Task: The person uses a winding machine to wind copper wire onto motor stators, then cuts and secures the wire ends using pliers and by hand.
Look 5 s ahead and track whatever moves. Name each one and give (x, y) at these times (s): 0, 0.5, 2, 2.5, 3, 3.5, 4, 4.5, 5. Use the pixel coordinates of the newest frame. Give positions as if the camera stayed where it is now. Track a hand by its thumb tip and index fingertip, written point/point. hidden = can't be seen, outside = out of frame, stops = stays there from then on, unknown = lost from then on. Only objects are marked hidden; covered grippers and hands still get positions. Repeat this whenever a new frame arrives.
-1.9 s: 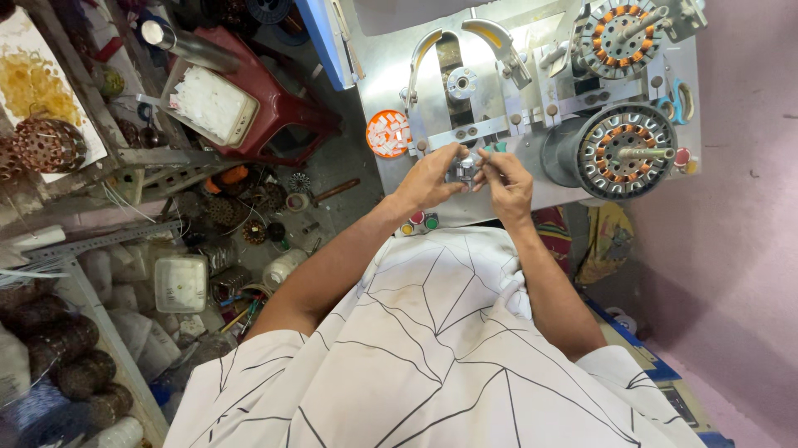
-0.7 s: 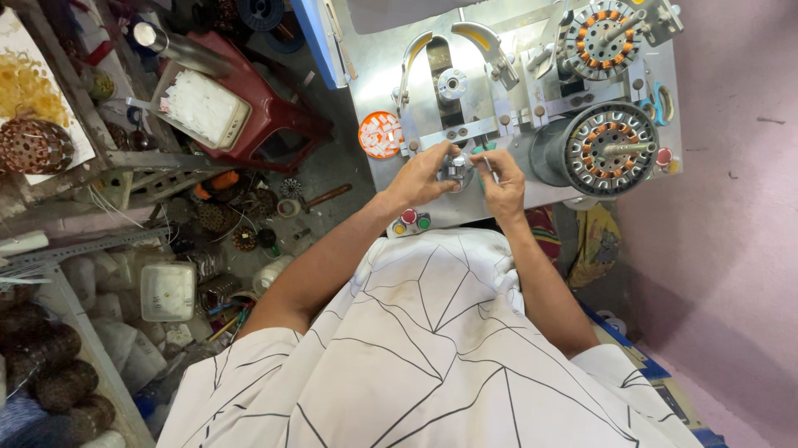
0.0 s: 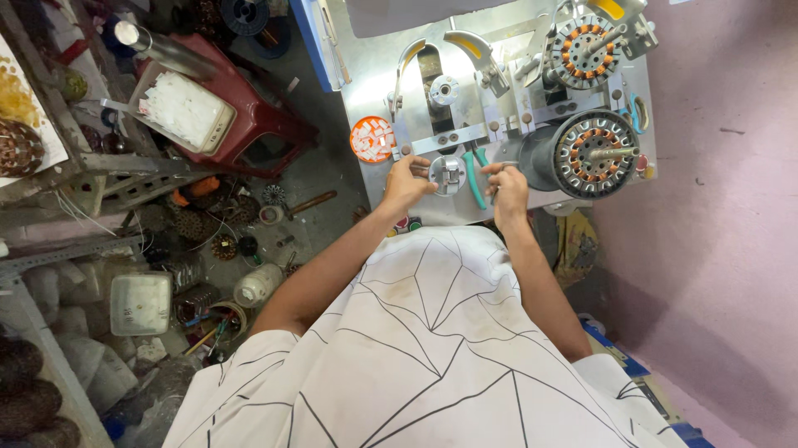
round steel winding die: (446, 174) (446, 171) (433, 177) (430, 169) (397, 130) (268, 41) outside outside hidden
round steel winding die: hidden hidden hidden hidden outside outside outside outside (417, 121)
hex key: (505, 164) (468, 178) hidden hidden (475, 97) hidden hidden hidden hidden
left hand: (434, 186)/(425, 165) (433, 180)/(427, 160) (363, 190)/(365, 174) (434, 190)/(438, 149) (412, 121)/(392, 111) (236, 10)/(235, 23) outside outside outside
right hand: (490, 175)/(486, 165) (460, 178)/(461, 174) (394, 198)/(392, 183) (465, 180)/(465, 165) (451, 105)/(451, 86) outside outside outside (414, 121)/(432, 102)

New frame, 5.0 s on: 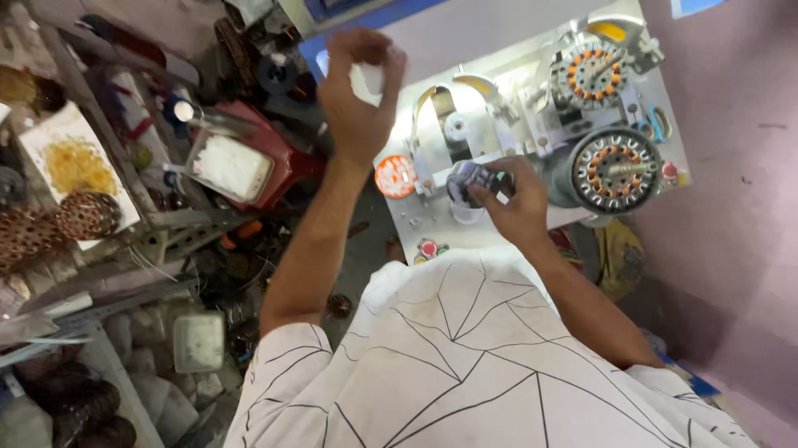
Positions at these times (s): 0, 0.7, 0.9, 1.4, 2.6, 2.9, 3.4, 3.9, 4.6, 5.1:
round steel winding die: (471, 184) (479, 212) (478, 211) (479, 215) (484, 210) (484, 208) (476, 213) (474, 207) (471, 199) (474, 207)
left hand: (394, 64)/(377, 54) (414, 227)/(417, 221) (416, 226)/(415, 220) (423, 222)/(414, 225) (472, 220)/(465, 216) (473, 207)/(465, 204) (465, 214)/(464, 209) (465, 214)/(460, 208) (458, 202)/(454, 199) (460, 208)/(456, 205)
right hand: (472, 188)/(486, 170) (474, 210)/(498, 210) (469, 211)/(497, 207) (468, 221)/(490, 208) (500, 232)/(505, 232) (503, 207)/(505, 208) (488, 211)/(492, 205) (488, 204)/(494, 192) (489, 195)/(492, 185) (490, 203)/(492, 193)

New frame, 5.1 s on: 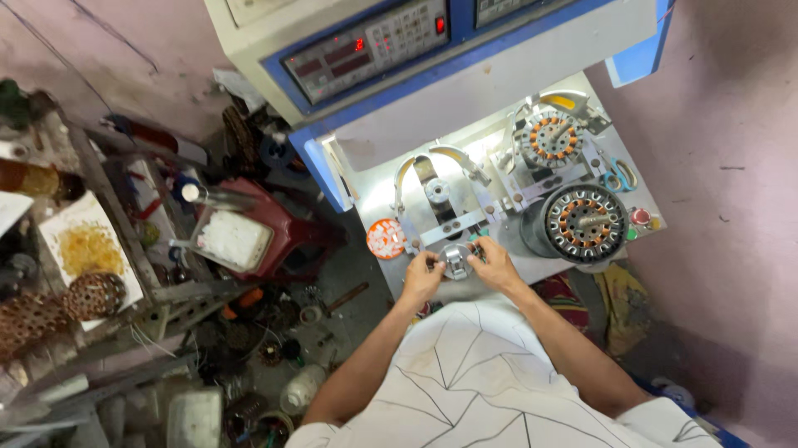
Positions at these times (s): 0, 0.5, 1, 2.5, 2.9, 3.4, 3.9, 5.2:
left hand: (443, 263)/(439, 260) (445, 272)/(444, 266) (445, 270)/(439, 265) (443, 273)/(439, 245) (466, 277)/(448, 246) (463, 273)/(451, 239) stops

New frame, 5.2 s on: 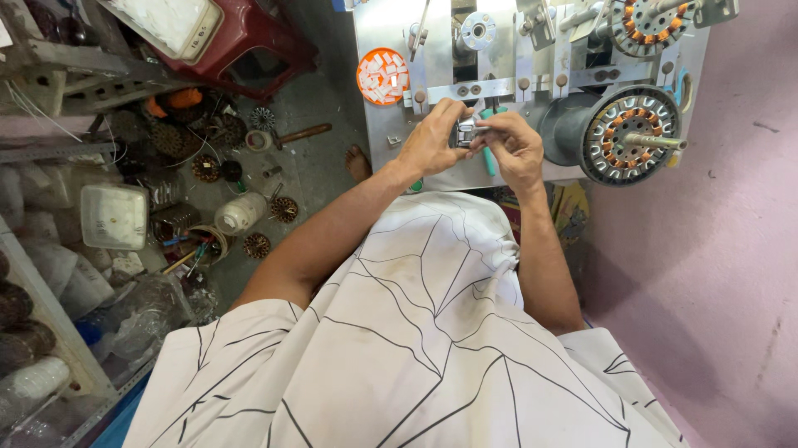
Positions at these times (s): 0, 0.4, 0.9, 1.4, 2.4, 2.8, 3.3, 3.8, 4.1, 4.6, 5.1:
round steel winding die: (465, 132) (465, 131) (462, 133) (459, 133) (476, 152) (477, 149) (476, 149) (473, 150) (474, 149) (472, 156) (475, 144)
hex key: (484, 129) (490, 141) (485, 132) (487, 137) (509, 164) (496, 157) (493, 160) (499, 150) (505, 166) (494, 163) (521, 149)
left hand: (472, 156)/(470, 113) (472, 158)/(470, 112) (469, 159)/(467, 113) (464, 159)/(464, 112) (471, 178)/(489, 139) (484, 170)/(489, 135) (481, 175)/(486, 136) (474, 178)/(485, 137) (471, 176)/(483, 134) (460, 173)/(487, 150) (477, 163)/(479, 128)
right hand: (485, 136)/(482, 126) (480, 138)/(483, 130) (478, 137)/(488, 132) (476, 137)/(477, 130) (505, 159)/(506, 152) (485, 155)/(495, 148) (480, 158)/(499, 156) (489, 153)/(491, 146) (504, 165)/(497, 149) (494, 169)/(490, 154) (515, 151)/(515, 139)

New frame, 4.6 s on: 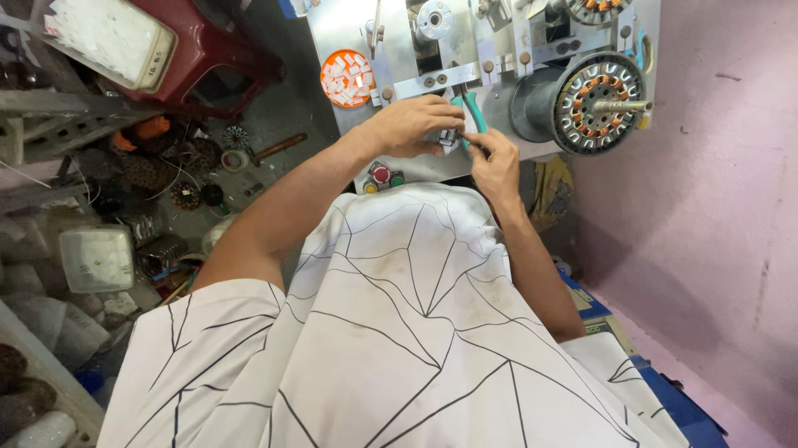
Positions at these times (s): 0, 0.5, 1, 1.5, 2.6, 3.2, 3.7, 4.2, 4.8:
round steel winding die: (448, 137) (449, 124) (432, 123) (431, 123) (443, 75) outside hidden hidden hidden
hex key: (471, 142) (497, 120) (456, 124) (455, 127) hidden hidden hidden (488, 107) (488, 107)
left hand: (439, 156)/(462, 129) (455, 143)/(451, 109) (436, 149)/(441, 94) (436, 147)/(436, 96) (455, 79)/(427, 57) outside outside outside outside
right hand: (471, 147)/(465, 133) (489, 125)/(487, 113) (454, 120)/(452, 114) (453, 125)/(451, 118) (451, 74)/(456, 70) outside outside outside outside

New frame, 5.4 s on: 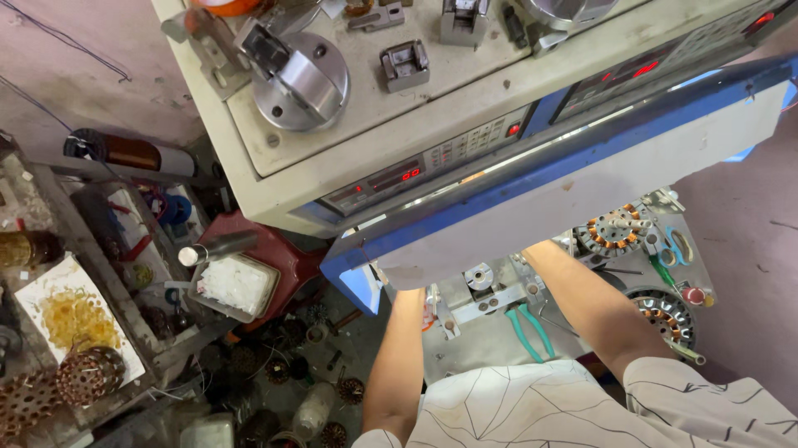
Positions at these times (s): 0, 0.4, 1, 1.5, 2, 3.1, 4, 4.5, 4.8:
left hand: (433, 223)/(428, 213) (435, 214)/(430, 204) (414, 307)/(405, 298) (444, 410)/(437, 395) (453, 399)/(448, 393) (440, 398)/(435, 397) (482, 409)/(469, 386) (415, 249)/(406, 242) (420, 243)/(409, 230)
right hand: (474, 197)/(481, 192) (476, 198)/(484, 195) (512, 280)/(522, 279) outside outside (464, 417)/(459, 401) (485, 403)/(487, 397) (455, 227)/(462, 225) (474, 235)/(479, 231)

